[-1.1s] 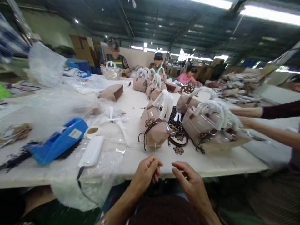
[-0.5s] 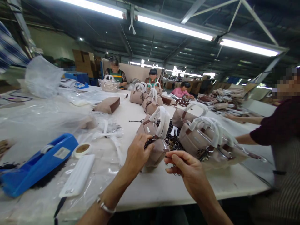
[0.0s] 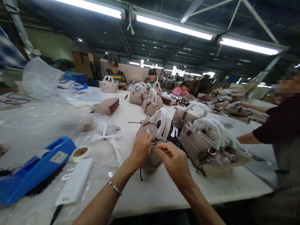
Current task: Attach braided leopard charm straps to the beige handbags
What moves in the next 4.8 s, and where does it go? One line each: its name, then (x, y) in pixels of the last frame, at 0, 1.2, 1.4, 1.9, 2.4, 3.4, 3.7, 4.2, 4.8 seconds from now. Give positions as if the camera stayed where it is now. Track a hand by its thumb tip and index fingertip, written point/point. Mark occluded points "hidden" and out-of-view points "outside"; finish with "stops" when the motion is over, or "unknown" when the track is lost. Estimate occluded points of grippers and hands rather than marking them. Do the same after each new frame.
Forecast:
beige handbag with wrapped handles: (151, 145) (142, 151) (141, 150) (141, 148) stops
braided leopard charm strap: (152, 148) (155, 162) (154, 162) (156, 166) (157, 167) (154, 166) (153, 165) (154, 161) (155, 161)
left hand: (153, 143)/(154, 143) (155, 159)/(154, 154) (154, 161)/(154, 156) (152, 158)/(155, 156) (152, 160)/(155, 157) (151, 159)/(154, 157) (152, 157)/(155, 158) (149, 152)/(151, 155) (149, 148)/(149, 150)
right hand: (158, 149)/(156, 149) (163, 158)/(162, 161) (162, 159)/(161, 162) (162, 157)/(161, 160) (163, 155)/(162, 162) (160, 155)/(159, 160) (159, 157)/(158, 160) (163, 151)/(160, 150) (159, 146)/(158, 145)

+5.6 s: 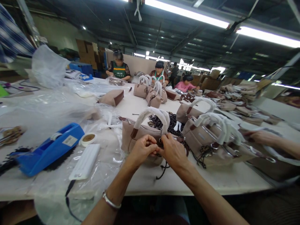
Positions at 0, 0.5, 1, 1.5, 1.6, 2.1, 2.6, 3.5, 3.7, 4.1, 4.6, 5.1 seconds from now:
braided leopard charm strap: (161, 149) (162, 147) (160, 151) (163, 157) (164, 159) (170, 168) (160, 156) (161, 156) (161, 156) (162, 157) (162, 157) (161, 152)
left hand: (159, 145)/(155, 143) (158, 144)/(154, 142) (154, 145)/(157, 142) (155, 148)/(160, 146) (154, 149)/(159, 149) (154, 148)/(159, 147) (155, 146)/(159, 144) (161, 142)/(157, 137) (161, 142)/(158, 138) (162, 142)/(164, 145) (160, 135)/(162, 139) (158, 135)/(160, 138)
right hand: (159, 147)/(163, 143) (164, 144)/(164, 142) (161, 149)/(163, 143) (163, 140)/(162, 143) (163, 141)/(162, 142) (166, 141)/(163, 142) (165, 138)/(164, 140) (163, 141)/(162, 143) (163, 140)/(162, 142) (165, 138)/(165, 141) (169, 139)/(165, 137) (167, 136)/(165, 141)

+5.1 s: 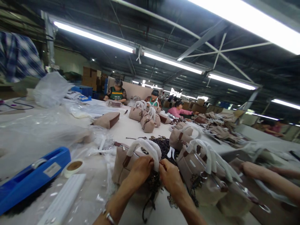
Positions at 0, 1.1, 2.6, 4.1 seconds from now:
beige handbag with wrapped handles: (135, 167) (137, 173) (138, 171) (136, 170)
braided leopard charm strap: (154, 182) (157, 177) (152, 191) (150, 187)
left hand: (152, 162)/(153, 166) (151, 164)/(151, 165) (154, 176)/(152, 177) (153, 176)/(150, 180)
right hand: (160, 163)/(158, 169) (172, 161)/(172, 157) (156, 176)/(157, 173) (156, 177)/(159, 175)

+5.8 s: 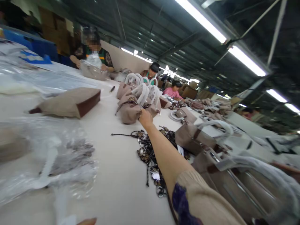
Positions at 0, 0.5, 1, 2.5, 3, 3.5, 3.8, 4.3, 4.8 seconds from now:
braided leopard charm strap: (130, 101) (125, 105) stops
beige handbag with wrapped handles: (223, 184) (223, 184) (222, 191) (186, 106) (170, 115) stops
beige handbag with wrapped handles: (267, 203) (267, 203) (267, 203) (267, 203) (267, 203) (267, 203) (267, 203) (207, 194) (217, 177)
right hand: (143, 116)/(142, 110) (206, 207)/(202, 188) (288, 212)/(290, 195) (223, 90)/(215, 92) (173, 113)/(174, 113) (233, 129)/(225, 122) outside outside outside

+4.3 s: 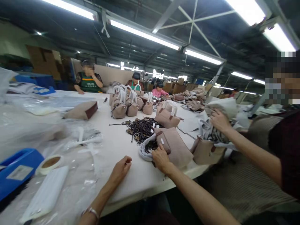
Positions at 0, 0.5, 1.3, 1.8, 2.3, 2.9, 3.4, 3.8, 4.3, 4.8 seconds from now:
beige handbag with wrapped handles: (172, 148) (173, 133) (147, 154) (126, 141) (131, 143) (131, 144) (132, 143) (129, 141) stops
braided leopard charm strap: hidden hidden hidden hidden hidden (165, 150) (165, 149) (166, 143) (151, 166) (148, 188)
left hand: (130, 162)/(131, 162) (160, 185)/(153, 160) (131, 159)/(130, 148) (127, 155)/(123, 144) unknown
right hand: (154, 157)/(153, 156) (177, 117)/(176, 117) (151, 145)/(150, 138) (138, 157)/(139, 143) (143, 154)/(140, 147) (166, 147)/(167, 145) (162, 138)/(164, 139) (168, 139)/(169, 139) (155, 166)/(152, 164) (153, 178)/(150, 176)

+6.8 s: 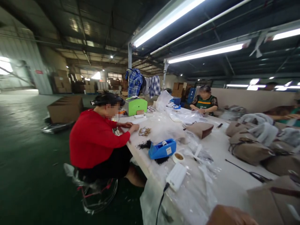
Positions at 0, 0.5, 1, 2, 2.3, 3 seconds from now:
beige handbag with wrapped handles: (279, 203) (279, 203) (279, 203) (279, 203) (279, 203) outside

